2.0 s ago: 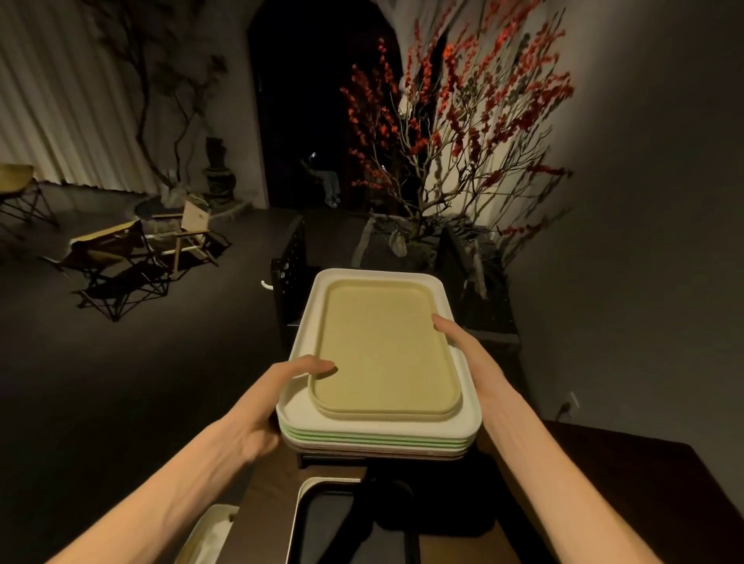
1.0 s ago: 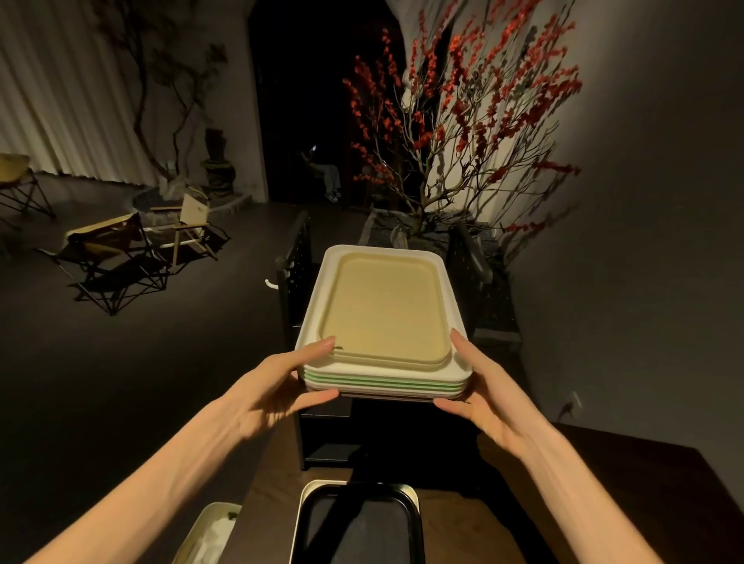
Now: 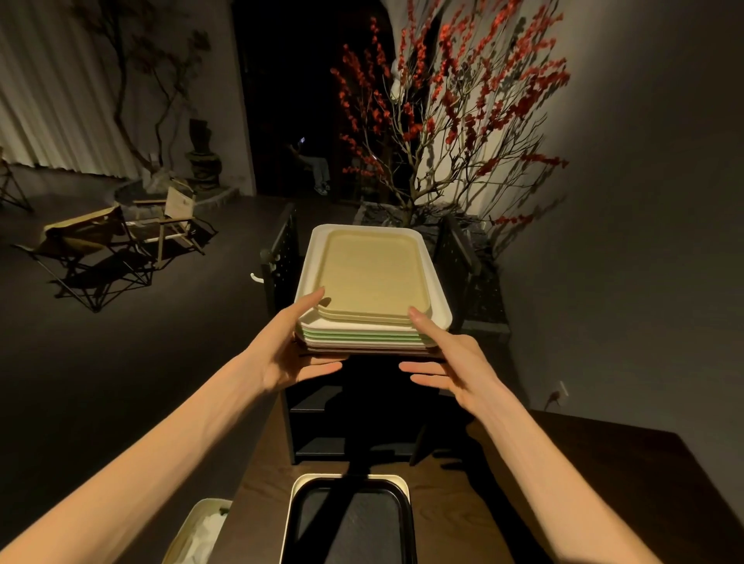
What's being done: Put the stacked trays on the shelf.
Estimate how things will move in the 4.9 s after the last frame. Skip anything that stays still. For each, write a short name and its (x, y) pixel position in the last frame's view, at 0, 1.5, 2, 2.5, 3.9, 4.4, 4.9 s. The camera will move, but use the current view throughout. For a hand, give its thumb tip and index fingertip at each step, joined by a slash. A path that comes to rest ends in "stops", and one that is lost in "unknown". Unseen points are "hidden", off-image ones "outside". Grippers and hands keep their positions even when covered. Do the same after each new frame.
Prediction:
stack of black trays: (349, 526) outside outside outside outside outside (363, 486)
left hand: (330, 294)/(338, 312) outside outside outside outside outside (308, 520)/(311, 490)
right hand: (408, 313)/(417, 330) outside outside outside (405, 558)/outside (438, 521)/(433, 543) (426, 446)/(422, 455)

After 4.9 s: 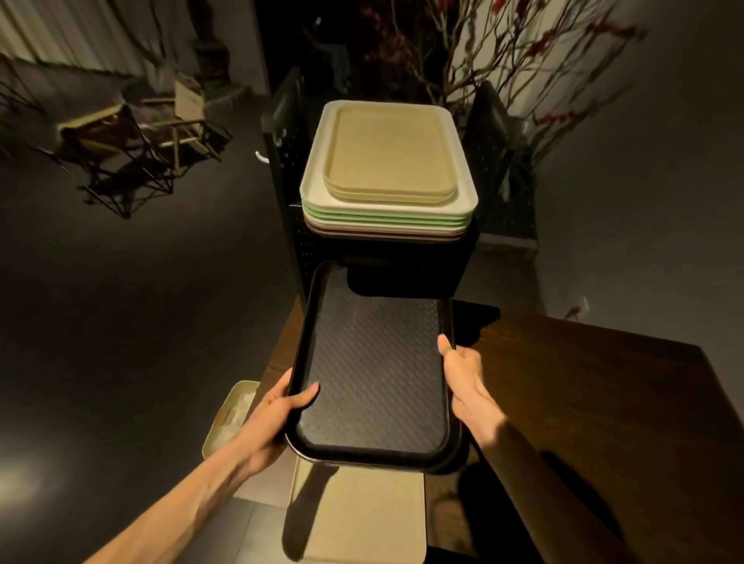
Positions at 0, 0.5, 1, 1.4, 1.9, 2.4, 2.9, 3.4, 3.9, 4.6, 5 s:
stack of black trays: (375, 367) (367, 355) (373, 337) (374, 318) (375, 306) stops
beige tray: (358, 515) (358, 515) (358, 515) (358, 515) (358, 515) (358, 515) (357, 443) (364, 446) (369, 426) (364, 383) (363, 357)
left hand: (323, 389)/(326, 367) (315, 358)/(318, 350) (331, 371)/(335, 378) (331, 342)/(324, 345) (334, 319)/(337, 319) (326, 352)/(329, 348) (301, 489)/(291, 481) (312, 506)/(310, 506) (310, 485)/(313, 476) (309, 428)/(309, 430) (311, 412)/(321, 401)
right hand: (438, 337)/(434, 347) (413, 360)/(405, 365) (417, 377)/(405, 388) (415, 342)/(410, 342) (407, 316)/(417, 327) (399, 340)/(399, 345) (411, 489)/(430, 477) (423, 445)/(417, 486) (437, 444)/(433, 463) (413, 457)/(409, 456) (415, 423)/(408, 421)

